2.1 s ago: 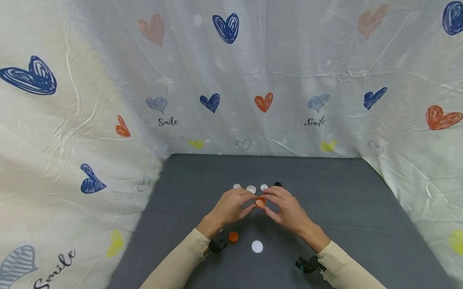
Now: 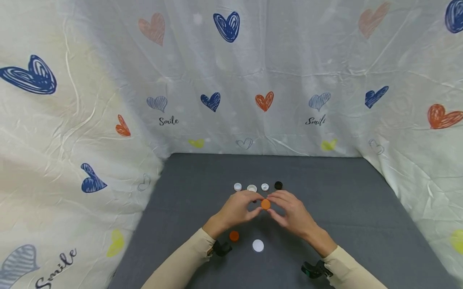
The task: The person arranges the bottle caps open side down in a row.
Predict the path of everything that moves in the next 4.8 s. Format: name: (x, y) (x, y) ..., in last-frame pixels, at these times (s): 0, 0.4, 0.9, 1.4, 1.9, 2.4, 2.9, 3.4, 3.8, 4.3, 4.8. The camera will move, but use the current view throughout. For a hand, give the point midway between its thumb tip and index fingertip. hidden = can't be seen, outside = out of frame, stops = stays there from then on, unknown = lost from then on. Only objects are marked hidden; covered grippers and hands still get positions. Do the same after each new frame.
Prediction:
orange bottle cap: (265, 205) (276, 216) (279, 233) (277, 240) stops
left hand: (262, 206) (272, 216) (274, 234) (272, 241) (267, 232) (274, 203) (279, 197) stops
right hand: (266, 207) (275, 218) (278, 235) (276, 242) (278, 235) (288, 206) (289, 198) (290, 197) (289, 197) (288, 199) (286, 199)

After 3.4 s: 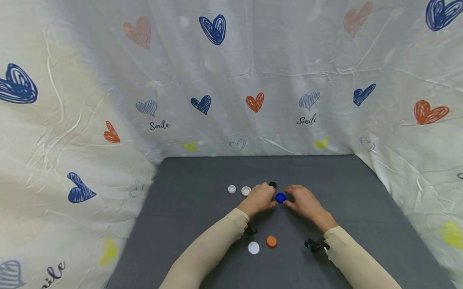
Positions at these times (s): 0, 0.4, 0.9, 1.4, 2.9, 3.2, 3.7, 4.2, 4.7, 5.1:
blue bottle cap: (281, 198) (281, 198) (281, 198) (280, 198) (261, 203) (257, 209) stops
left hand: (273, 201) (275, 200) (275, 199) (274, 200) (259, 204) (253, 210) stops
right hand: (283, 197) (283, 198) (282, 199) (280, 200) (262, 205) (257, 210) stops

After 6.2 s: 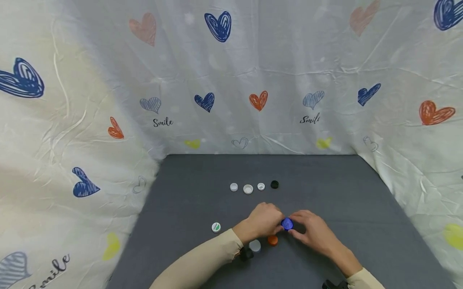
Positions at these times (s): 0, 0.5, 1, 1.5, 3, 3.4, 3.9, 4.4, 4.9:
blue bottle cap: (287, 224) (290, 231) (290, 234) (284, 235) stops
left hand: (281, 226) (282, 232) (281, 235) (274, 226) (226, 187) (227, 186) (229, 187) stops
right hand: (287, 226) (289, 232) (288, 234) (284, 223) (244, 186) (239, 186) (237, 188) stops

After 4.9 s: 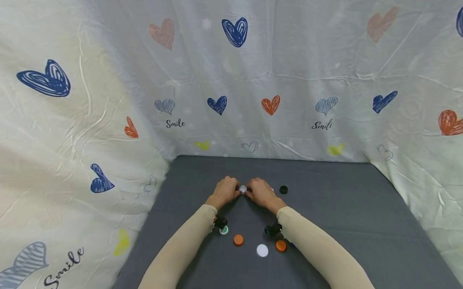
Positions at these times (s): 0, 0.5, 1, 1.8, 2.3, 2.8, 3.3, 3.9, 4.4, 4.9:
small white bottle cap: (243, 189) (243, 185) (244, 184) (246, 192) (247, 192) (243, 192) (245, 196) (239, 195) (229, 201) (224, 210)
left hand: (239, 191) (240, 186) (241, 186) (243, 194) (242, 192) (239, 194) (240, 197) (236, 197) (226, 203) (221, 210)
right hand: (243, 191) (244, 186) (245, 185) (247, 194) (247, 193) (247, 192) (245, 197) (239, 198) (229, 202) (225, 211)

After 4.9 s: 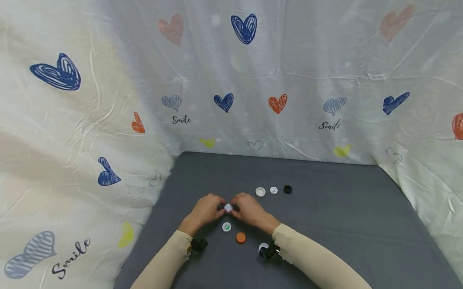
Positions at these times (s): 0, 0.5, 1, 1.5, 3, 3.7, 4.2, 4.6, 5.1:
left hand: (225, 208) (224, 210) (228, 196) (245, 186) (255, 193) (256, 192) (255, 187) (254, 183) (253, 187)
right hand: (228, 209) (228, 211) (240, 197) (261, 187) (262, 194) (262, 192) (261, 187) stops

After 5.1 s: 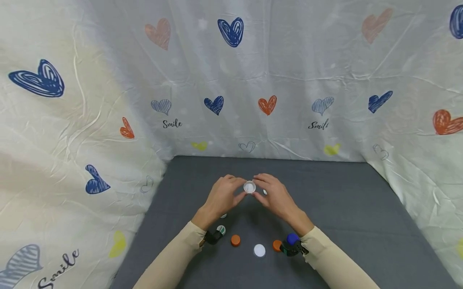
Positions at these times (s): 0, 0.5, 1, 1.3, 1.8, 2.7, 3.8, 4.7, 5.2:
large white bottle cap: (250, 187) (250, 194) (252, 193) (250, 195) (248, 192) (252, 195) (243, 208) (239, 216) (239, 217)
left hand: (246, 189) (246, 195) (245, 195) (246, 195) (244, 195) (245, 196) (239, 208) (233, 218) (232, 216)
right hand: (251, 188) (251, 195) (252, 195) (251, 197) (253, 195) (253, 197) (243, 210) (240, 218) (242, 214)

